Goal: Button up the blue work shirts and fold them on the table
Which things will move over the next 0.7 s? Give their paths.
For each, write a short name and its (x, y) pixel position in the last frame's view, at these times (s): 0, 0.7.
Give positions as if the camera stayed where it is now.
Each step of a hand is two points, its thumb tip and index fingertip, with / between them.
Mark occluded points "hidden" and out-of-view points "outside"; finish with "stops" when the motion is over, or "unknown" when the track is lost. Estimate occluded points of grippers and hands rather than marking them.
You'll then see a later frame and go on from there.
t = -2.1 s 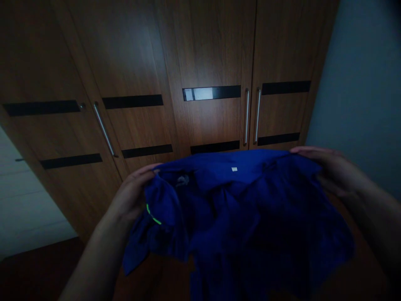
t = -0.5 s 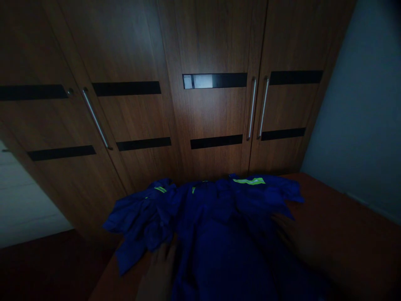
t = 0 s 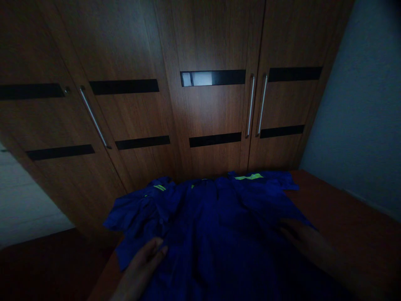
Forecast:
blue work shirt with reflective stripes: (229, 242) (243, 239)
left hand: (168, 245)/(168, 250) (229, 253)/(241, 241)
right hand: (282, 230)/(278, 224) (261, 231)/(253, 224)

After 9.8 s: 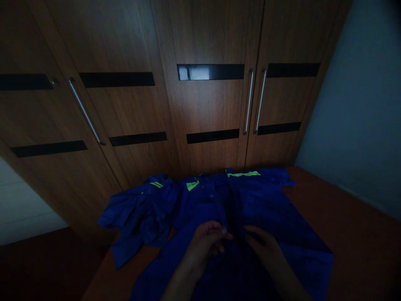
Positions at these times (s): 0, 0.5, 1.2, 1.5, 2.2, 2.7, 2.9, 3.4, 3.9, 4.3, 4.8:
blue work shirt with reflective stripes: (234, 239) (234, 240) (232, 239) (232, 239) (231, 239) (231, 239) (232, 238) (234, 240) (231, 236) (229, 235) (232, 230)
left hand: (228, 230)/(223, 231) (230, 234)/(229, 233) (229, 237)/(236, 235) (229, 239)/(235, 237) (230, 234)/(225, 228) (228, 238)/(229, 229) (229, 236)/(229, 229) (226, 250)/(229, 242) (217, 220)/(221, 219) (217, 208)/(219, 207) (229, 195)/(227, 197)
right hand: (245, 236)/(239, 229) (241, 238)/(237, 231) (237, 245)/(233, 232) (236, 248)/(230, 233) (233, 249)/(228, 231) (237, 231)/(234, 235) (236, 227)/(234, 234) (250, 244)/(242, 241) (243, 220)/(243, 226) (232, 212)/(231, 210) (230, 208)/(226, 207)

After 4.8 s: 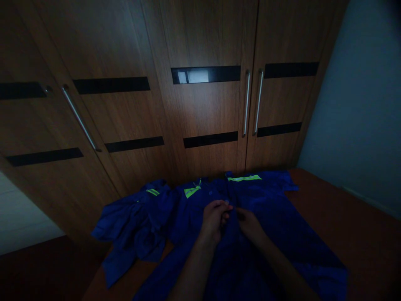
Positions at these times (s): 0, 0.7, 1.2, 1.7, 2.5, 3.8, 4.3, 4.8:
left hand: (228, 203)/(227, 205) (225, 207)/(222, 211) (227, 215)/(229, 221) (223, 216)/(229, 215) (226, 213)/(229, 217) (225, 224)/(228, 228) (215, 205)/(215, 204) (219, 197)/(217, 200)
right hand: (229, 217)/(226, 215) (232, 223)/(226, 224) (232, 216)/(228, 214) (229, 223)/(227, 216) (228, 230)/(223, 211) (235, 222)/(237, 228) (227, 208)/(227, 206) unknown

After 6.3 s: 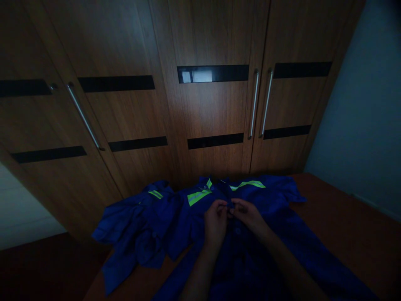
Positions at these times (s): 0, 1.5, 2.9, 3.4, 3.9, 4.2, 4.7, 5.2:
left hand: (227, 208)/(228, 205) (228, 211)/(227, 212) (219, 193)/(216, 194) (223, 200)/(219, 203) (222, 207)/(219, 210) (221, 210)/(218, 212) (231, 213)/(230, 212) (231, 217)/(235, 214)
right hand: (230, 210)/(229, 203) (234, 206)/(236, 214) (229, 191)/(227, 194) (222, 198)/(224, 197) (220, 198)/(222, 198) (232, 183)/(229, 186) (242, 206)/(238, 206) (240, 210)/(234, 208)

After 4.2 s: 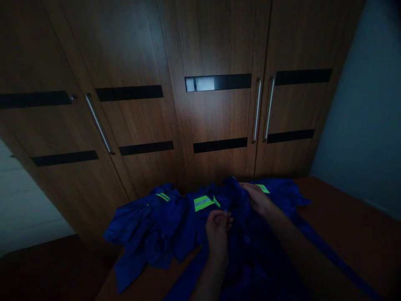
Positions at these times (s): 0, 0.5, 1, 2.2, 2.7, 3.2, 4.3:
left hand: (227, 212)/(224, 214) (238, 215)/(236, 213) (237, 218)/(242, 216) (236, 224)/(240, 222) (241, 231)/(249, 230) (237, 222)/(240, 220) (231, 194)/(230, 193)
right hand: (238, 185)/(234, 188) (248, 207)/(244, 208) (246, 211)/(240, 210) (245, 222)/(244, 224) (235, 204)/(238, 209) (245, 196)/(241, 196) (237, 197)/(236, 192)

